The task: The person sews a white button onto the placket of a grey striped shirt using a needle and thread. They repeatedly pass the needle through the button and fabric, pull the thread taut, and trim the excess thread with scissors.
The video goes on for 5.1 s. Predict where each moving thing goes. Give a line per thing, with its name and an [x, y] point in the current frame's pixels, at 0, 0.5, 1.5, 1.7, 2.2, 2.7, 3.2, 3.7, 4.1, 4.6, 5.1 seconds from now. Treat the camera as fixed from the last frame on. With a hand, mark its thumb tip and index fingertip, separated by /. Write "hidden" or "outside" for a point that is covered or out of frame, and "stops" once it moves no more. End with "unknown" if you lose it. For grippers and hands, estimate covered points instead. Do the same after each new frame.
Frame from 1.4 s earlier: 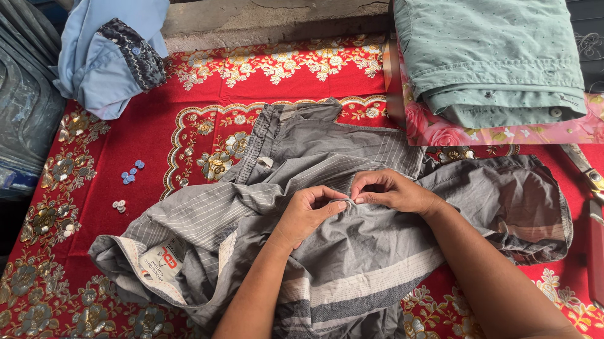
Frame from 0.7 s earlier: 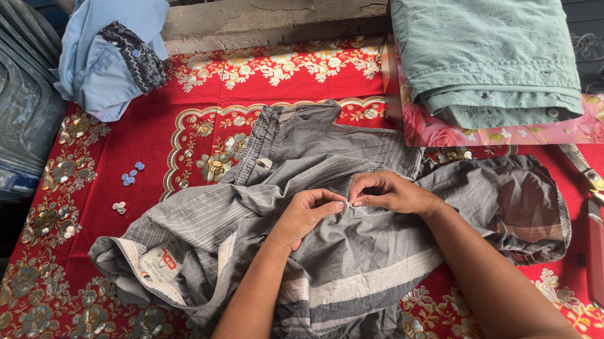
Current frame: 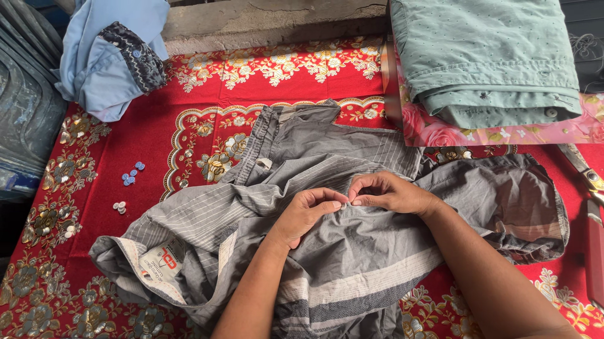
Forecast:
left hand: [338, 205]/[346, 201] [340, 204]/[345, 199] [338, 205]/[342, 204] [335, 205]/[342, 204] [339, 212]/[344, 201] [340, 209]/[345, 198] [340, 207]/[343, 198] [337, 204]/[338, 193] [336, 204]/[337, 192] [334, 201]/[335, 190] [339, 208]/[341, 195]
right hand: [356, 204]/[350, 203] [356, 202]/[351, 202] [355, 211]/[351, 207] [354, 209]/[351, 205] [353, 207]/[348, 205] [354, 203]/[349, 203] [353, 202]/[348, 203] [349, 200]/[345, 200] [349, 198]/[344, 199] [353, 202]/[346, 186] [348, 203]/[340, 183]

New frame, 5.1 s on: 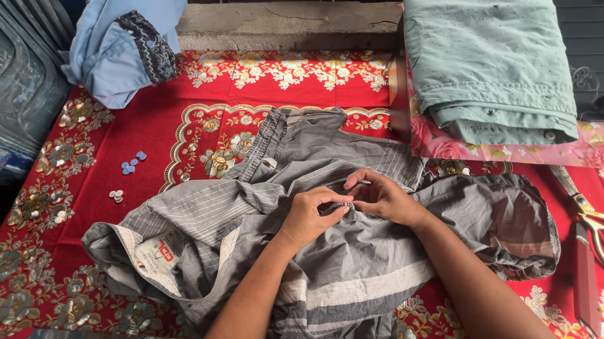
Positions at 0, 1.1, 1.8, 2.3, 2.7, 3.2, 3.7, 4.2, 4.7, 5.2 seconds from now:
sewing needle with thread: hidden hidden hidden hidden hidden [349, 212] [378, 205] [368, 199] [353, 210] [357, 216]
right hand: [354, 208]/[348, 187] [356, 208]/[353, 203] [359, 207]/[356, 198] [359, 206]/[353, 201] [356, 206]/[355, 212] [364, 212]/[361, 208] [387, 213]/[393, 204] [384, 206]/[380, 196] [359, 221]/[355, 214] [364, 228]/[362, 222]

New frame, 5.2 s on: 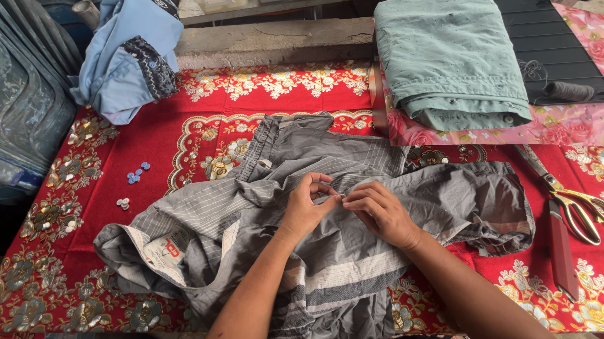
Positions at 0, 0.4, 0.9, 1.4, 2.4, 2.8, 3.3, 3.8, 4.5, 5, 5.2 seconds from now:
small white button: [341, 197] [341, 196] [340, 198] [329, 188] [328, 189] [327, 192] [329, 192] [333, 196] stops
sewing needle with thread: [343, 199] [344, 197] [342, 200] [380, 174] [526, 154] [545, 156] [341, 191] [333, 193] [337, 187] stops
left hand: [340, 199]/[330, 181] [340, 200]/[327, 185] [342, 199]/[329, 186] [328, 191]/[317, 179] [324, 192]/[321, 177] [326, 193]/[325, 187] [329, 196]/[329, 185] [333, 198]/[327, 177] stops
right hand: [350, 210]/[348, 203] [352, 209]/[349, 201] [351, 211]/[348, 204] [401, 169]/[392, 166] [599, 143]/[598, 136] outside [354, 197]/[346, 186] [343, 201]/[338, 192] [347, 194]/[343, 185] [346, 195]/[343, 190] [346, 195]/[344, 191]

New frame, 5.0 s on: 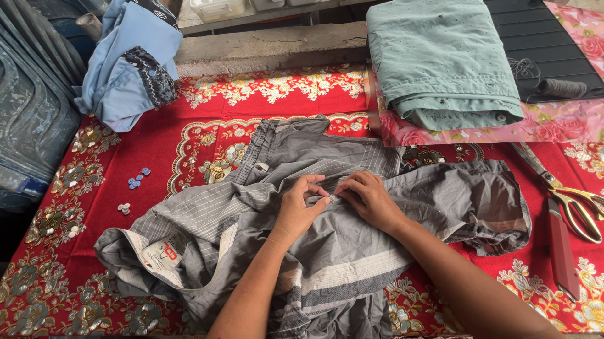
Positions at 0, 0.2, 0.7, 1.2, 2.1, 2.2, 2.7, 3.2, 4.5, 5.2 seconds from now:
left hand: [328, 200]/[321, 180] [327, 201]/[321, 179] [330, 203]/[328, 196] [332, 205]/[329, 193] [334, 202]/[329, 194] [332, 204]/[326, 196] [330, 201]/[332, 189] [329, 202]/[332, 192] [331, 203]/[334, 193] [332, 202]/[337, 190]
right hand: [342, 197]/[339, 192] [342, 197]/[339, 193] [347, 193]/[345, 191] [342, 203]/[340, 195] [342, 202]/[343, 197] [343, 200]/[345, 198] [343, 203]/[345, 198] [344, 211]/[344, 206] [342, 197]/[340, 192] [342, 197]/[340, 190]

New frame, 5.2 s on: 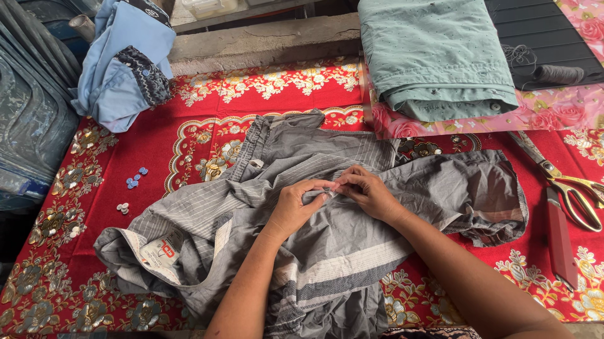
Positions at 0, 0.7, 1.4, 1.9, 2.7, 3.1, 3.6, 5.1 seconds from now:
sewing needle with thread: hidden hidden [340, 191] [343, 184] [338, 176] [336, 191] [332, 193] [332, 196]
right hand: [339, 192]/[336, 185] [353, 186]/[348, 182] [344, 193]/[344, 188] [350, 181]/[349, 177] [358, 175]/[347, 171] [345, 195]/[342, 189] [344, 201]/[336, 193] [335, 203]/[335, 195]

